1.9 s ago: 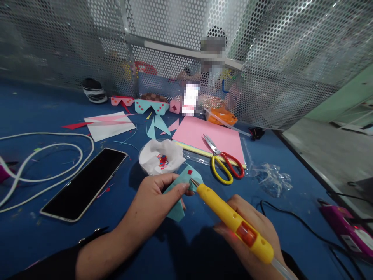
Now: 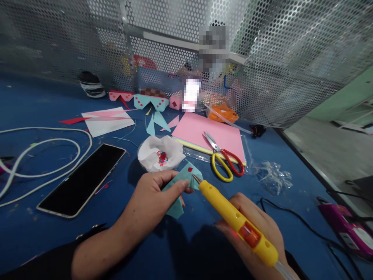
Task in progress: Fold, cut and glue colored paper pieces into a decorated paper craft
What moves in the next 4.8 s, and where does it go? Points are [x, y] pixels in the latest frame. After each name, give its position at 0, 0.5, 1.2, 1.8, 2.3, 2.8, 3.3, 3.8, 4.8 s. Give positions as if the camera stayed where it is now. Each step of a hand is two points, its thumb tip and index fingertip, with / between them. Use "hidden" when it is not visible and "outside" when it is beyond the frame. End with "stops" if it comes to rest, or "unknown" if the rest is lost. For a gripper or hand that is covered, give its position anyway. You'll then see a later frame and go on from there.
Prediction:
teal folded paper craft: [182, 180] [182, 179] [177, 173] [158, 162] [106, 154] [112, 159] [113, 160] [114, 161] [152, 174]
yellow hot glue gun: [236, 219] [234, 219] [245, 211] [271, 166] [275, 169] [280, 172] stops
left hand: [192, 179]/[192, 190] [191, 179]/[191, 189] [188, 173]/[185, 183] [168, 167]/[166, 167] [116, 151]/[115, 154] [120, 155]/[122, 159] [122, 156]/[124, 159] [122, 157]/[123, 158] [161, 173]/[162, 184]
right hand: [214, 217]/[227, 225] [214, 218]/[227, 225] [229, 215]/[232, 218] [272, 170]/[274, 168] [233, 158]/[224, 153] [168, 154]/[169, 159] [167, 153]/[169, 159] [167, 154]/[168, 159] [188, 164]/[189, 168]

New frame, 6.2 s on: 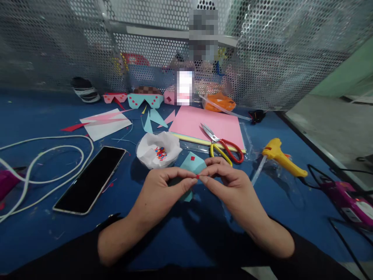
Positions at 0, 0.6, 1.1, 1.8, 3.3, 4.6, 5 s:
teal folded paper craft: [189, 169] [188, 170] [187, 168] [187, 166] [190, 169] [188, 179] [188, 182]
left hand: [198, 179]/[199, 178] [193, 179]/[195, 183] [192, 178]/[196, 177] [193, 176]/[192, 180] [194, 179]/[196, 185] [197, 177]/[196, 179] [198, 180]/[199, 181]

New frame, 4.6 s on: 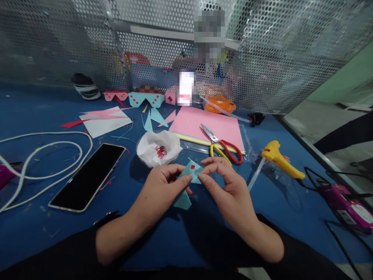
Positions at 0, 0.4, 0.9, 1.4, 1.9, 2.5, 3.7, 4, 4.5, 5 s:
teal folded paper craft: [188, 177] [188, 180] [188, 180] [187, 182] [186, 185] [186, 186] [186, 184] [191, 178] [184, 173] [182, 172]
yellow hot glue gun: [280, 159] [280, 159] [280, 159] [280, 159] [280, 159] [280, 159] [280, 159] [280, 159] [274, 155] [264, 173]
small red square gem: hidden hidden hidden [194, 176] hidden hidden [193, 177] [198, 172] [191, 166] [188, 164]
left hand: [197, 175]/[196, 178] [198, 178]/[199, 180] [199, 179]/[197, 185] [198, 172]/[196, 179] [199, 177]/[191, 185] [200, 178]/[189, 187] [198, 173]/[190, 183] [203, 179]/[195, 187] [194, 173]/[190, 185] [192, 170]/[188, 184]
right hand: [202, 174]/[202, 180] [199, 173]/[199, 179] [199, 175]/[200, 180] [202, 173]/[203, 165] [201, 178]/[199, 168] [200, 180]/[199, 171] [201, 178]/[200, 169] [206, 170]/[205, 162] [280, 163]/[279, 164] unknown

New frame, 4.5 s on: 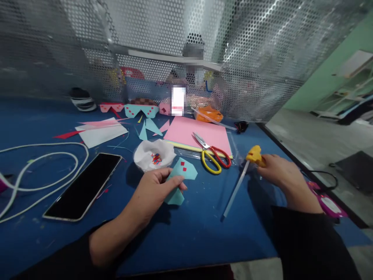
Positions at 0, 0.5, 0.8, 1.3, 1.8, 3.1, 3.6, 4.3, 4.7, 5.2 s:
yellow hot glue gun: [257, 158] [246, 173] [232, 192] [223, 197] stops

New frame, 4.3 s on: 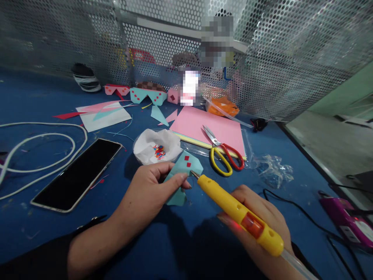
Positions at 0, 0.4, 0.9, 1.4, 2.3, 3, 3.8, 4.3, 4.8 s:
teal folded paper craft: [182, 172] [182, 172] [181, 171] [182, 173] [136, 173] [95, 161] [94, 161] [97, 162] [103, 164]
yellow hot glue gun: [238, 213] [239, 214] [237, 214] [260, 186] [276, 161] [282, 167] stops
small red square gem: [189, 165] [189, 164] [188, 163] [189, 166] [142, 161] [97, 148] [98, 150] [99, 151] [108, 152]
left hand: [190, 174]/[189, 186] [191, 173]/[189, 185] [188, 173]/[187, 185] [190, 174]/[187, 187] [143, 169]/[142, 184] [104, 157]/[104, 167] [106, 158]/[106, 166] [107, 160]/[104, 168] [111, 161]/[113, 173]
right hand: [217, 210]/[228, 214] [217, 210]/[229, 214] [217, 210]/[228, 214] [244, 186]/[246, 188] [280, 167]/[279, 162] [164, 146]/[161, 153] [163, 150]/[162, 154] [160, 140]/[157, 143] [162, 139]/[157, 141]

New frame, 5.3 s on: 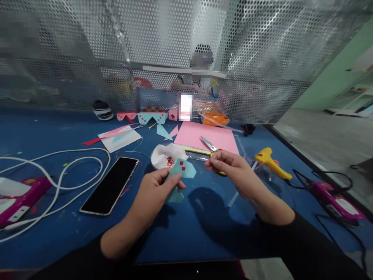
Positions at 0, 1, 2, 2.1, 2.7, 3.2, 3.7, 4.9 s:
teal folded paper craft: [178, 175] [197, 177] [201, 175] stops
small red square gem: [183, 168] [202, 174] [205, 172] [202, 170] [205, 173] stops
small red square gem: [210, 159] [208, 176] [210, 174] [209, 175] [204, 181] stops
left hand: [184, 172]/[182, 186] [201, 176]/[199, 188] [204, 181]/[205, 184] [204, 180]/[205, 183] [205, 183]/[206, 186] stops
right hand: [208, 160]/[210, 165] [209, 175]/[211, 179] [211, 173]/[212, 177] [211, 174]/[212, 178] [208, 180]/[206, 181] [211, 177]/[208, 178] [208, 180]/[207, 180] [209, 179]/[208, 182]

